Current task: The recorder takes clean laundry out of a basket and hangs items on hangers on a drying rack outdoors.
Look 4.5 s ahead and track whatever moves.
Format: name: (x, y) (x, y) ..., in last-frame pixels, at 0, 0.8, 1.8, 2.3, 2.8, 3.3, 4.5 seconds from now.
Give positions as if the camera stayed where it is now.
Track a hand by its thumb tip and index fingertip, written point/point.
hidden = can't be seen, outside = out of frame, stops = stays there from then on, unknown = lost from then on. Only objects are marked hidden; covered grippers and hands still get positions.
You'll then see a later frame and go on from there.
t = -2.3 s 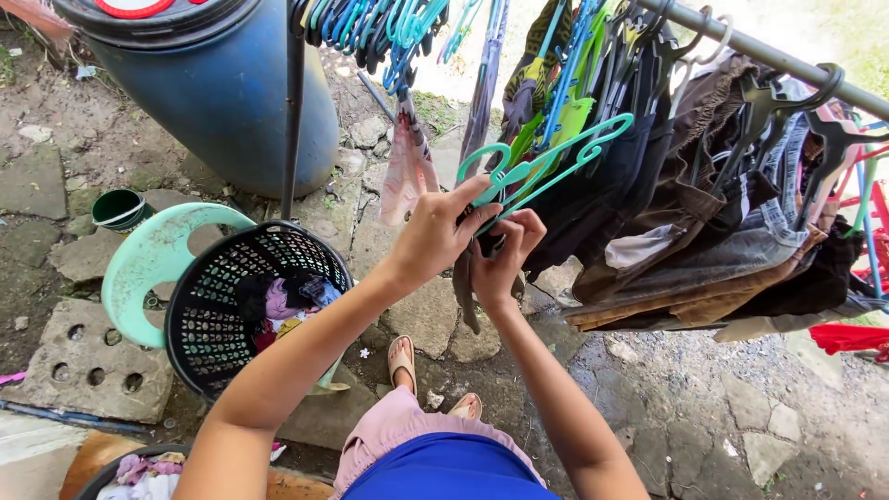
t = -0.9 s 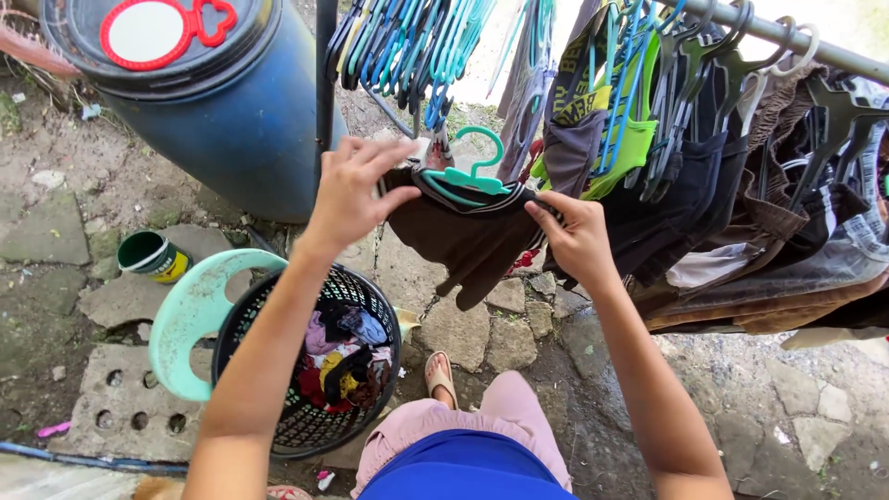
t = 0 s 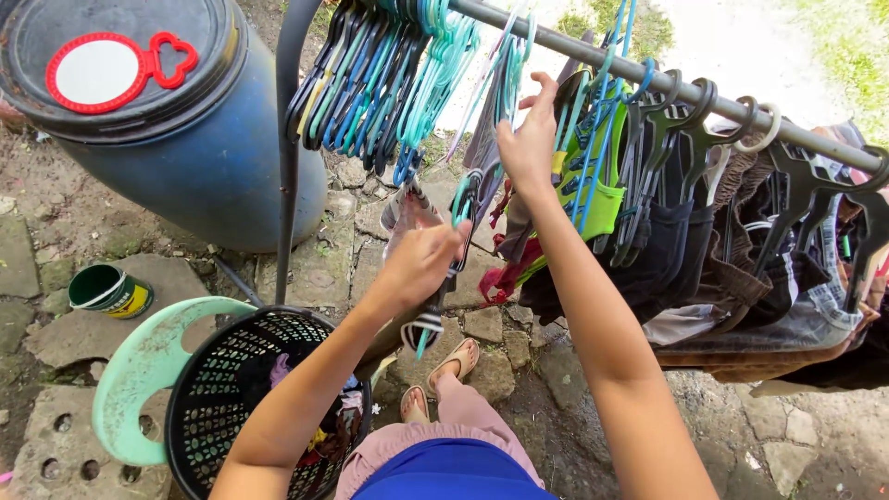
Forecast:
black shorts with white stripes: (424, 312) (524, 145) (564, 69) stops
teal plastic hanger: (451, 236) (508, 78) (517, 63) stops
lavender garments on teal hangers: (489, 125) (541, 156) (541, 152) (543, 144) (547, 150) (550, 150) (555, 142)
left hand: (465, 230)/(451, 261) (529, 60)/(510, 87) (496, 78)/(487, 75) (481, 78)/(471, 73) (484, 61)/(467, 60) (490, 60)/(462, 69) (493, 47)/(489, 30)
right hand: (505, 120)/(538, 79) (565, 128)/(556, 99) (561, 129)/(560, 98) (558, 129)/(553, 101) (574, 133)/(567, 105) (581, 137)/(574, 110) (580, 148)/(580, 118)

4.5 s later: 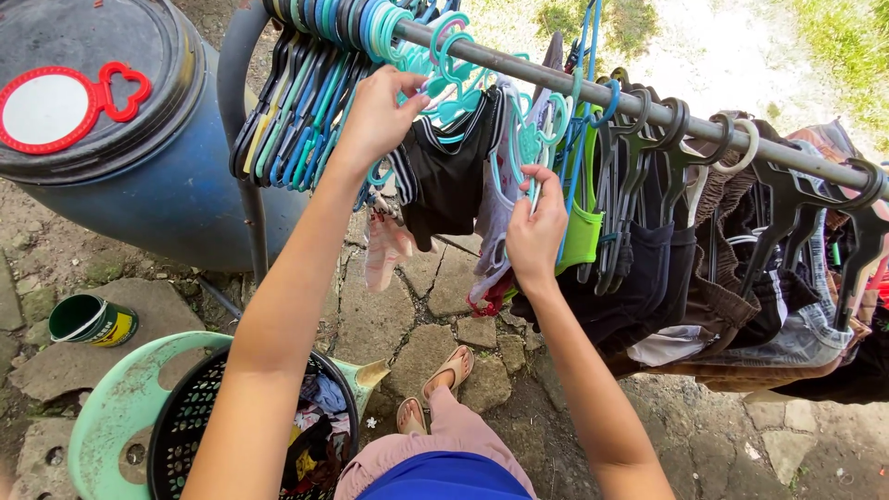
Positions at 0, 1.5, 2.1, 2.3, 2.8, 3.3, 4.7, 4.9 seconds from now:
black shorts with white stripes: (447, 174) (447, 174) (443, 216) (449, 220) (393, 284) (450, 186) (446, 192) (432, 183)
teal plastic hanger: (450, 114) (450, 114) (460, 99) (462, 163) (378, 238) (453, 175) (444, 120) (440, 121)
lavender garments on teal hangers: (500, 194) (481, 190) (494, 183) (496, 189) (500, 262) (496, 246) (472, 166) (476, 216)
left hand: (429, 97)/(425, 78) (444, 137)/(430, 91) (450, 122)/(437, 125) (443, 180)/(434, 180) (358, 263)/(355, 271) (451, 193)/(447, 196) (425, 162)/(416, 141) (347, 213)/(350, 193)
right hand: (526, 201)/(525, 171) (493, 190)/(501, 165) (497, 194)/(504, 167) (492, 221)/(510, 200) (520, 248)/(538, 223) (507, 243)/(518, 217) (463, 148)/(482, 131) (464, 194)/(493, 166)

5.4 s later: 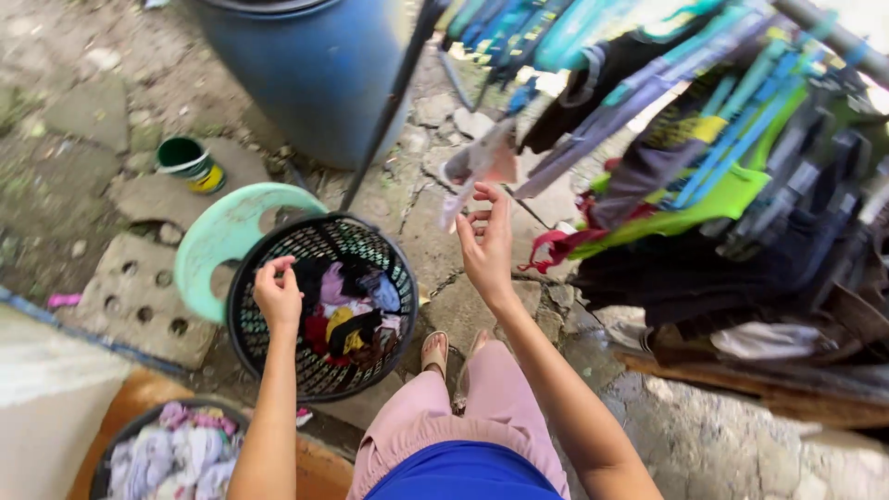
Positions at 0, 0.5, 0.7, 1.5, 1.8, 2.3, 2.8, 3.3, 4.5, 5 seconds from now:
small pink shorts: (333, 285) (333, 285) (333, 285) (303, 284) (306, 271) (422, 240) (577, 278) (746, 434) outside (658, 390)
left hand: (292, 264)/(294, 256) (301, 337)/(300, 336) (306, 324)/(308, 323) (303, 295)/(290, 287) (307, 282)/(289, 258) (390, 217)/(424, 218) (561, 241)/(580, 244) (772, 412)/(774, 411) outside (653, 376)/(659, 375)
right hand: (460, 216)/(478, 186) (330, 270)/(330, 245) (317, 279)/(315, 257) (316, 265)/(319, 245) (293, 277)/(305, 228) (402, 237)/(420, 227) (648, 272)/(624, 249) (793, 474)/(803, 476) outside (709, 404)/(713, 371)

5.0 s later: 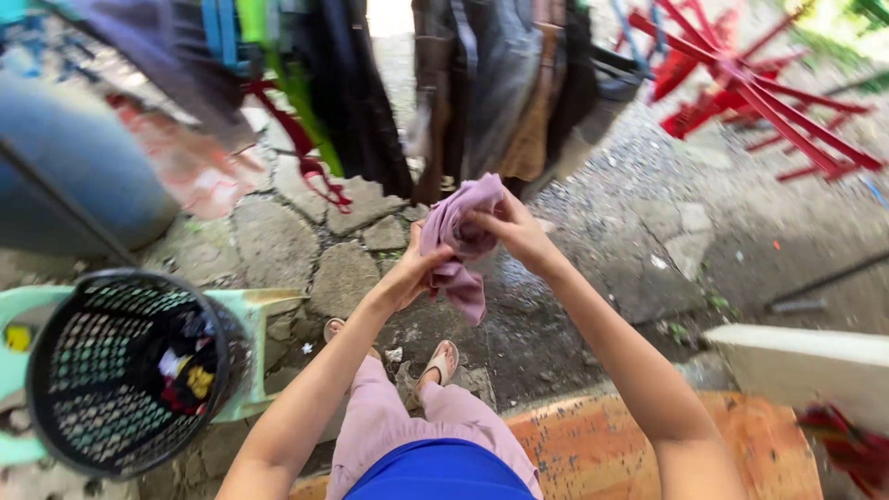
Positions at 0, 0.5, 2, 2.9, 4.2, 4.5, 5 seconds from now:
small pink shorts: (461, 239) (297, 268) (218, 225) (216, 250) (183, 201) (196, 185) (174, 144)
teal plastic hanger: hidden hidden hidden hidden outside outside (212, 114)
left hand: (429, 232)/(451, 227) (269, 246)/(311, 236) (178, 230)/(187, 220) (195, 208)/(149, 179) (144, 175)/(139, 169) (161, 166)/(163, 161) (158, 135)/(158, 123)
right hand: (470, 221)/(467, 191) (305, 296)/(284, 253) (258, 226)/(258, 203) (203, 197)/(162, 174) outside (172, 11)/(202, 15) (289, 119)/(288, 112)

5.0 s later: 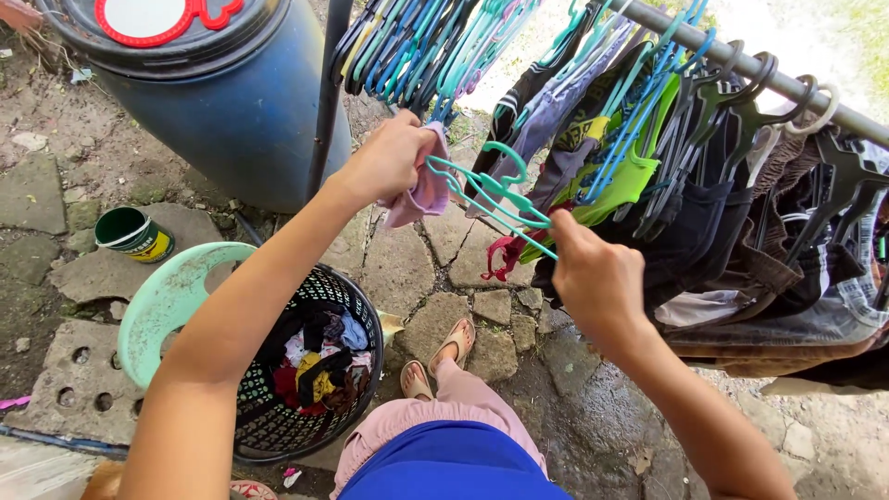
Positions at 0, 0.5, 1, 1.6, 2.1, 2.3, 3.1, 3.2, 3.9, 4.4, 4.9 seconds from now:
black shorts with white stripes: (514, 111) (514, 111) (514, 111) (514, 111) (514, 111) (519, 113) (478, 92) (477, 115) (475, 140) stops
teal plastic hanger: (558, 44) (558, 44) (558, 44) (558, 44) (558, 44) (576, 21) (528, 32) (541, 39) (502, 90) hidden hidden
lavender garments on teal hangers: (558, 104) (558, 104) (558, 104) (558, 104) (558, 104) (555, 111) (492, 122) (499, 117) (507, 129) stops
small pink shorts: (420, 183) (426, 220) (413, 227) (447, 204) (478, 243) (504, 262) (506, 165) (516, 165) (534, 159) (511, 163) (511, 163)
teal plastic hanger: (493, 197) (521, 136) (435, 175) (440, 170) (513, 213) (529, 222) (575, 75) (581, 73) (592, 43) hidden hidden
left hand: (412, 171)/(420, 163) (435, 160)/(436, 158) (368, 204)/(356, 205) (385, 188)/(386, 188) (500, 129)/(499, 101) (577, 87)/(592, 51) (501, 117)/(526, 55) (479, 136)/(497, 76) (415, 205)/(419, 156) (364, 243)/(361, 202) (307, 328)/(304, 320)
right hand: (555, 234)/(559, 228) (469, 223)/(466, 215) (505, 204)/(494, 191) (518, 192)/(529, 157) (551, 267)/(546, 267) (556, 277)/(551, 275) (572, 119)/(556, 116) (566, 119)/(551, 112) (564, 81)/(568, 72) (455, 147)/(511, 111) (315, 295)/(324, 247)

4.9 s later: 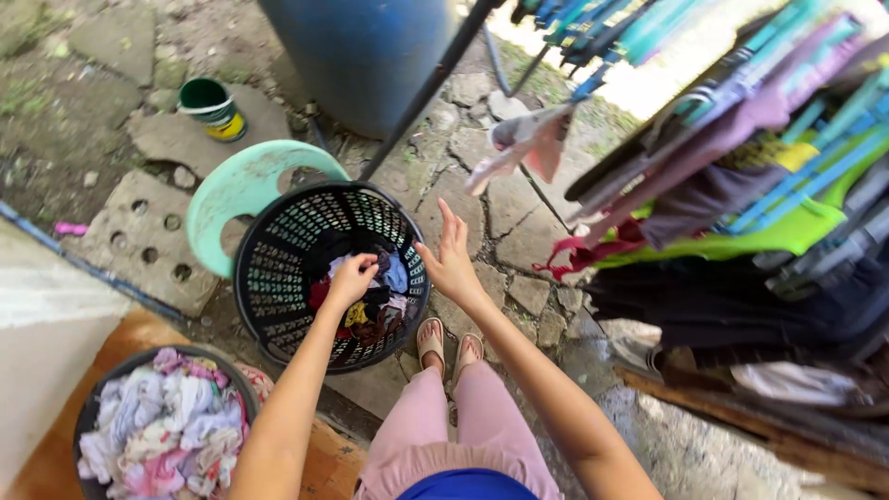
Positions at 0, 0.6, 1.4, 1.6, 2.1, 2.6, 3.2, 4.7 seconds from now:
mustard yellow garment: (356, 314) (356, 314) (369, 284) (377, 267) (431, 247) (558, 265) (610, 367) (679, 342)
left hand: (378, 264)/(376, 255) (346, 312)/(309, 289) (310, 277)/(324, 278) (299, 286)/(301, 284) (386, 246)/(398, 247) (566, 251)/(564, 234) outside/(674, 480) (734, 414)/(754, 377)
right hand: (417, 242)/(442, 196) (361, 266)/(373, 233) (330, 302)/(332, 276) (349, 274)/(348, 268) (425, 244)/(431, 210) (599, 279)/(609, 267) (629, 383)/(632, 374) (847, 377)/(866, 358)

